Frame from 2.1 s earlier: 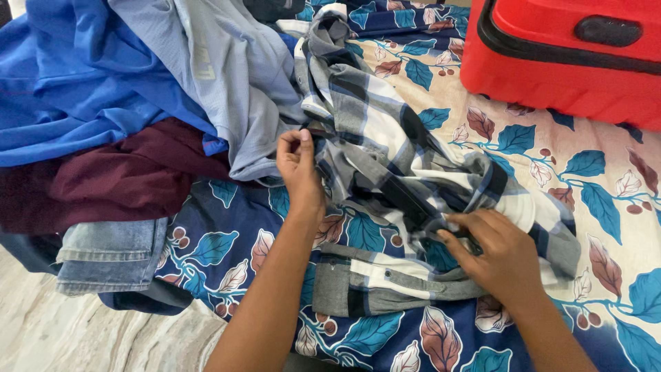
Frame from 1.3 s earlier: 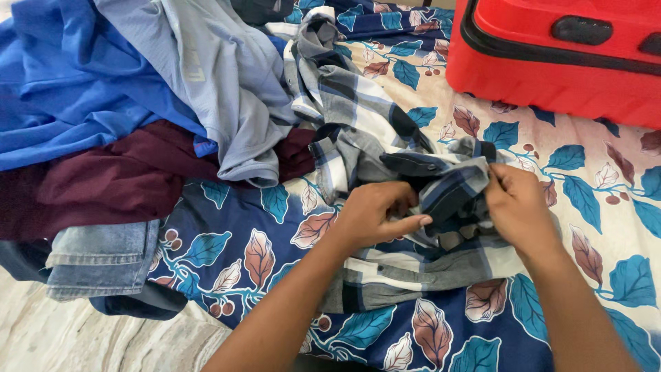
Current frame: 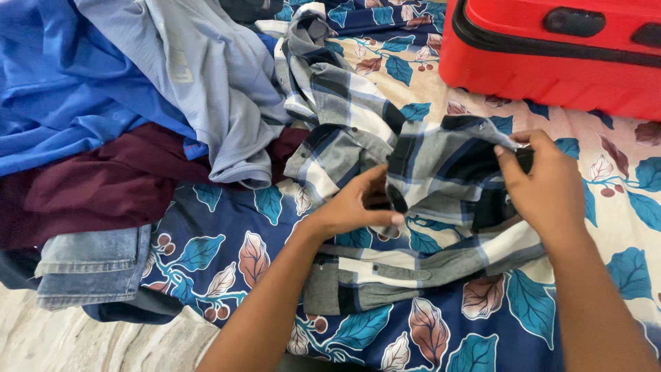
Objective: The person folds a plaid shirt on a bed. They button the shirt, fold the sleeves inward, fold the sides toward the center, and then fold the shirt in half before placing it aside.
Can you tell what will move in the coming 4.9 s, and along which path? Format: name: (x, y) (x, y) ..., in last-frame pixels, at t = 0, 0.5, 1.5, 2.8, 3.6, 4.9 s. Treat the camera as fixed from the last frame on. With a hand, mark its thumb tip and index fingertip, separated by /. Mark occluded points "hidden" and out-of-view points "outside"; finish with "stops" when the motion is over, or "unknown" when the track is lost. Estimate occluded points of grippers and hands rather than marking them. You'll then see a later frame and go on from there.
grey plaid shirt: (423, 181) (413, 184) (420, 186) (401, 181) (398, 181) (411, 177)
left hand: (395, 215)/(391, 170) (399, 209)/(382, 207) (409, 172)/(396, 113) (343, 157)/(348, 150) (348, 155)/(339, 133) (293, 121)/(297, 115)
right hand: (498, 153)/(516, 143) (451, 202)/(444, 184) (431, 155)/(459, 102) (388, 150)/(407, 91) (378, 146)/(375, 132) (387, 141)/(403, 131)

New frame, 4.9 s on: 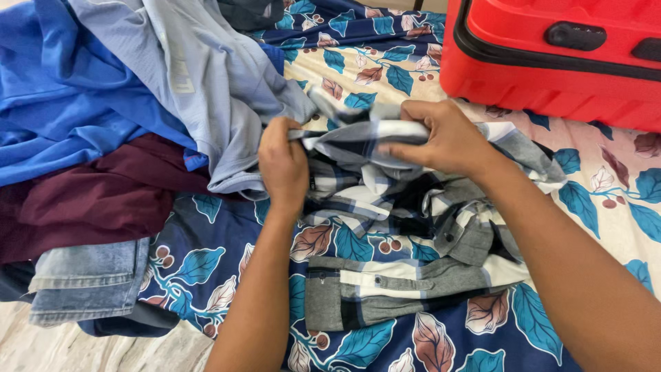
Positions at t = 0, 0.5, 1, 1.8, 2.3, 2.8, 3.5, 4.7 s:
grey plaid shirt: (413, 191) (423, 178) (420, 187) (436, 201) (446, 212) (447, 214) (448, 194) (445, 171)
left hand: (293, 134)/(296, 128) (306, 139)/(311, 129) (402, 200)/(394, 179) (369, 160)/(376, 149) (360, 192)/(369, 181) (347, 158)/(346, 143) (355, 172)/(350, 153) (375, 169)/(364, 159)
right hand: (389, 155)/(404, 144) (577, 74)/(574, 80) (425, 191)/(427, 175) (559, 209)/(552, 189) (590, 196)/(601, 178) (547, 183)/(547, 172) (498, 203)/(508, 184) (426, 254)/(423, 255)

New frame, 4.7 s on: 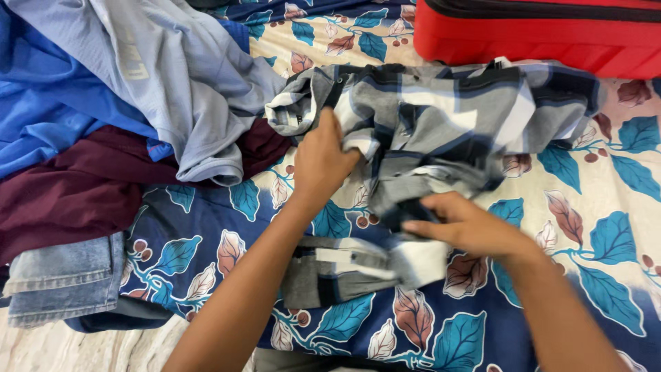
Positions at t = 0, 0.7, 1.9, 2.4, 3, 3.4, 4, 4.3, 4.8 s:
grey plaid shirt: (423, 145) (420, 149) (416, 151) (417, 148) (415, 158) (424, 154) (422, 169) (431, 169) (437, 174)
left hand: (353, 148)/(340, 139) (355, 217)/(355, 147) (356, 135)/(352, 110) (351, 143)/(352, 125) (344, 144)/(330, 142) (332, 153)/(329, 116) (340, 178)/(321, 161) (380, 186)/(382, 170) (374, 147)/(365, 143)
right hand: (409, 231)/(407, 233) (429, 202)/(448, 167) (595, 139)/(595, 137) (609, 138)/(648, 126) (433, 159)/(449, 147) (458, 168)/(451, 153) (468, 197)/(469, 183) (466, 201)/(465, 184) (540, 154)/(568, 160)

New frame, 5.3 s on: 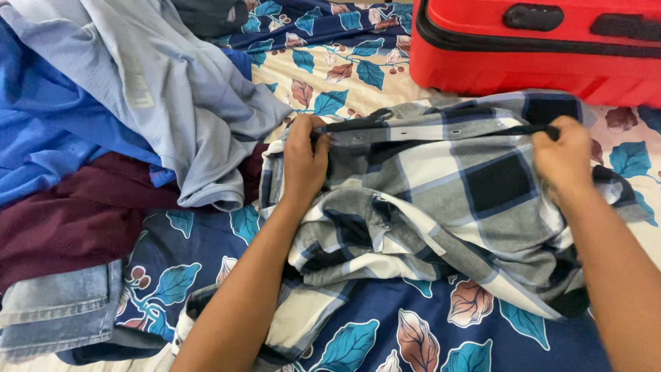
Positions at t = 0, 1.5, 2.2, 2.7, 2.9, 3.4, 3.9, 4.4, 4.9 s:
grey plaid shirt: (429, 196) (422, 196) (434, 198) (430, 195) (427, 195) (437, 193) (440, 187) (453, 186) (449, 186)
left hand: (325, 138)/(319, 128) (361, 179)/(342, 168) (367, 181)/(331, 171) (344, 164)/(341, 124) (315, 150)/(311, 142) (285, 140)/(285, 108) (280, 121)/(277, 121) (318, 153)/(308, 147) (337, 176)/(334, 161)
right hand: (538, 138)/(539, 141) (501, 279)/(492, 261) (615, 235)/(601, 208) (577, 153)/(575, 126) (446, 171)/(440, 154) (375, 184)/(369, 173) (375, 182)/(372, 172) (383, 173)/(390, 159) (375, 179)/(387, 169)

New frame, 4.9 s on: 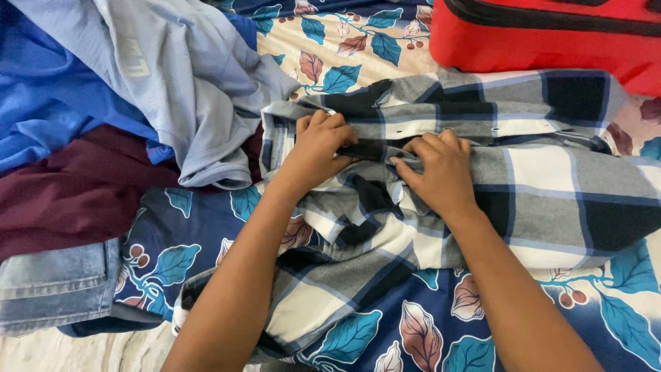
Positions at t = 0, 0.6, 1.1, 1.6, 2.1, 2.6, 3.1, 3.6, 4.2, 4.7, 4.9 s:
grey plaid shirt: (475, 176) (451, 181) (452, 178) (459, 173) (446, 171) (451, 167) (445, 170) (444, 170) (444, 173) (440, 180) (441, 182)
left hand: (352, 161)/(350, 144) (339, 168)/(335, 151) (304, 115)/(301, 118) (315, 130)/(326, 118) (333, 138)/(343, 128) (326, 149)/(314, 138) (352, 132)/(357, 126) (350, 133)/(355, 127) (347, 146)/(349, 135) (359, 147)/(354, 139) (363, 147)/(357, 142)
right hand: (393, 165)/(407, 154) (569, 209)/(595, 202) (621, 164)/(638, 155) (375, 152)/(370, 145) (370, 170)/(371, 166) (367, 168)/(367, 158) (365, 162)/(364, 152) (365, 159)/(364, 151) (363, 169)/(362, 161) (364, 165)/(363, 156) (363, 161)/(364, 154)

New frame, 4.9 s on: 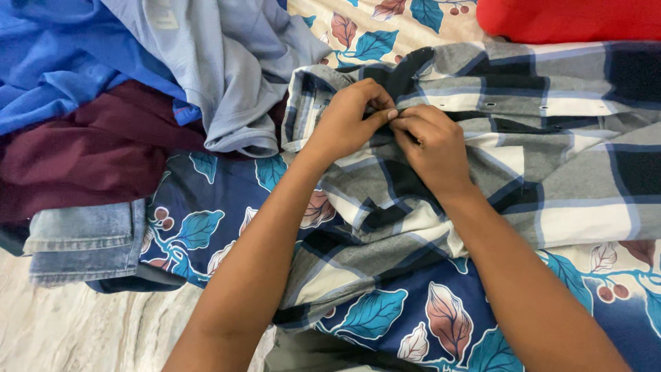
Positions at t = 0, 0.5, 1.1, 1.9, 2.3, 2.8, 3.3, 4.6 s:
grey plaid shirt: (480, 155) (483, 151) (480, 157) (479, 160) (485, 150) (456, 170) (460, 171) (455, 161)
left hand: (394, 114)/(387, 108) (393, 109)/(388, 105) (392, 114)/(394, 108) (394, 115)/(394, 109) (390, 123)/(385, 113) (382, 136)/(367, 120) (430, 113)/(431, 107) (435, 110)/(433, 107)
right hand: (394, 130)/(396, 121) (393, 125)/(395, 117) (401, 122)/(401, 97) (399, 119)/(405, 118) (399, 123)/(403, 114) (439, 140)/(447, 125) (442, 138)/(445, 129) (442, 131)/(442, 120)

